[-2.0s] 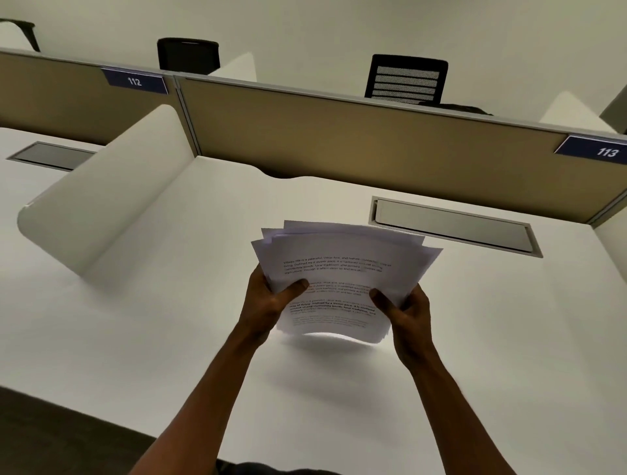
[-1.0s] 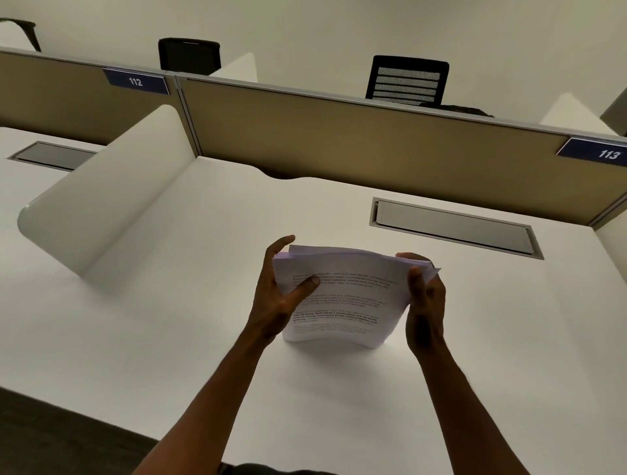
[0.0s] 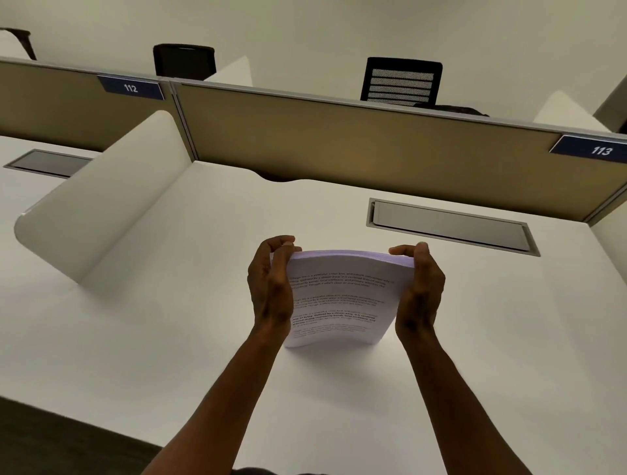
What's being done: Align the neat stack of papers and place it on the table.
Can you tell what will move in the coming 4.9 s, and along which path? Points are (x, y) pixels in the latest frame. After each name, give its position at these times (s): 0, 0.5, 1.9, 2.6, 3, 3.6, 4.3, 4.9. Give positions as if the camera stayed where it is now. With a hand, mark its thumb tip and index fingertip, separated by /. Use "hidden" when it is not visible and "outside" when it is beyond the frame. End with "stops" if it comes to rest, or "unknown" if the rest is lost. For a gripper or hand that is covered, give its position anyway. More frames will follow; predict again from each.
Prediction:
stack of printed white papers: (340, 297) (340, 297) (326, 285) (331, 297) (333, 304) (337, 294) (331, 279) (333, 291)
left hand: (287, 244)/(297, 243) (283, 240)/(290, 275) (328, 259)/(323, 201) (281, 275)/(281, 275) (285, 290)/(283, 284) (300, 262)/(232, 202) (301, 263)/(301, 258) (308, 291)/(306, 276)
right hand: (419, 251)/(388, 257) (419, 250)/(386, 263) (366, 283)/(361, 274) (376, 306)/(378, 289) (372, 317)/(377, 301) (379, 292)/(381, 285) (362, 307)/(359, 268) (352, 312)/(358, 292)

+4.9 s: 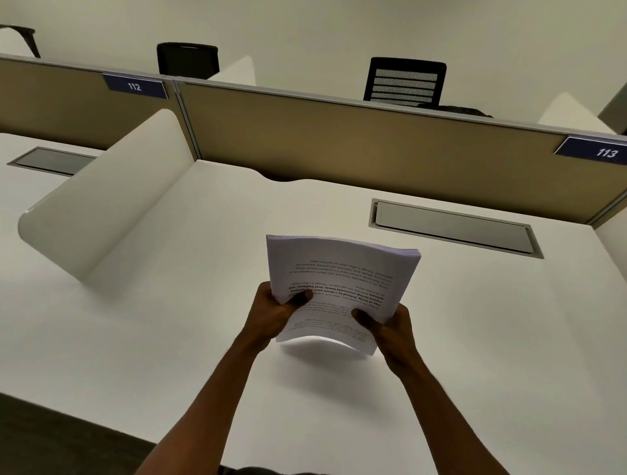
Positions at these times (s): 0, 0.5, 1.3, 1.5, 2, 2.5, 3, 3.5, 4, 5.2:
stack of printed white papers: (336, 292) (337, 293) (330, 277) (325, 259) (325, 283) (325, 290) (324, 296) (326, 296) (330, 257) (299, 252)
left hand: (310, 291)/(309, 277) (310, 290)/(291, 255) (321, 250)/(318, 255) (299, 247)/(297, 253) (306, 262)/(310, 265) (307, 268)/(307, 270) (307, 275)/(304, 276) (309, 272)/(311, 274) (286, 257)/(286, 254) (252, 254)/(258, 245)
right hand: (355, 313)/(360, 293) (356, 313)/(361, 294) (375, 260)/(388, 227) (416, 253)/(461, 231) (370, 288)/(375, 272) (370, 295)/(374, 281) (367, 304)/(372, 291) (368, 305)/(374, 293) (370, 286)/(373, 264) (332, 271)/(331, 260)

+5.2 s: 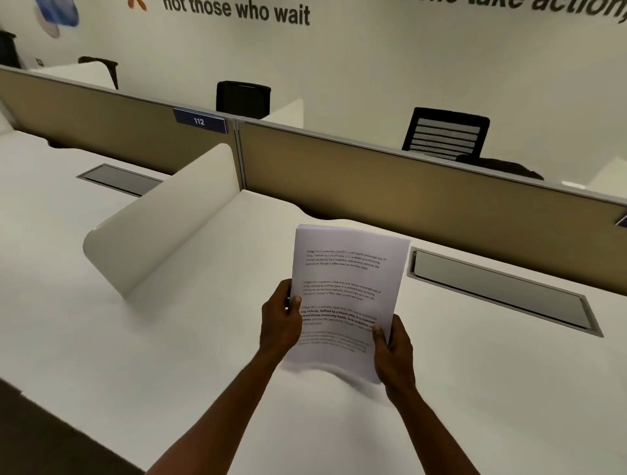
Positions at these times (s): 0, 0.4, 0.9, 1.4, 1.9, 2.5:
stack of printed white papers: (343, 301) (290, 276) (252, 263) (247, 229) (245, 214) (247, 216)
left hand: (296, 297)/(302, 288) (251, 267)/(249, 254) (226, 230)/(225, 242) (227, 200)/(227, 212) (236, 198)/(235, 191) (241, 208)/(225, 198)
right hand: (375, 325)/(374, 313) (324, 284)/(326, 268) (274, 268)/(279, 257) (262, 228)/(266, 235) (260, 216)/(270, 223) (255, 217)/(263, 220)

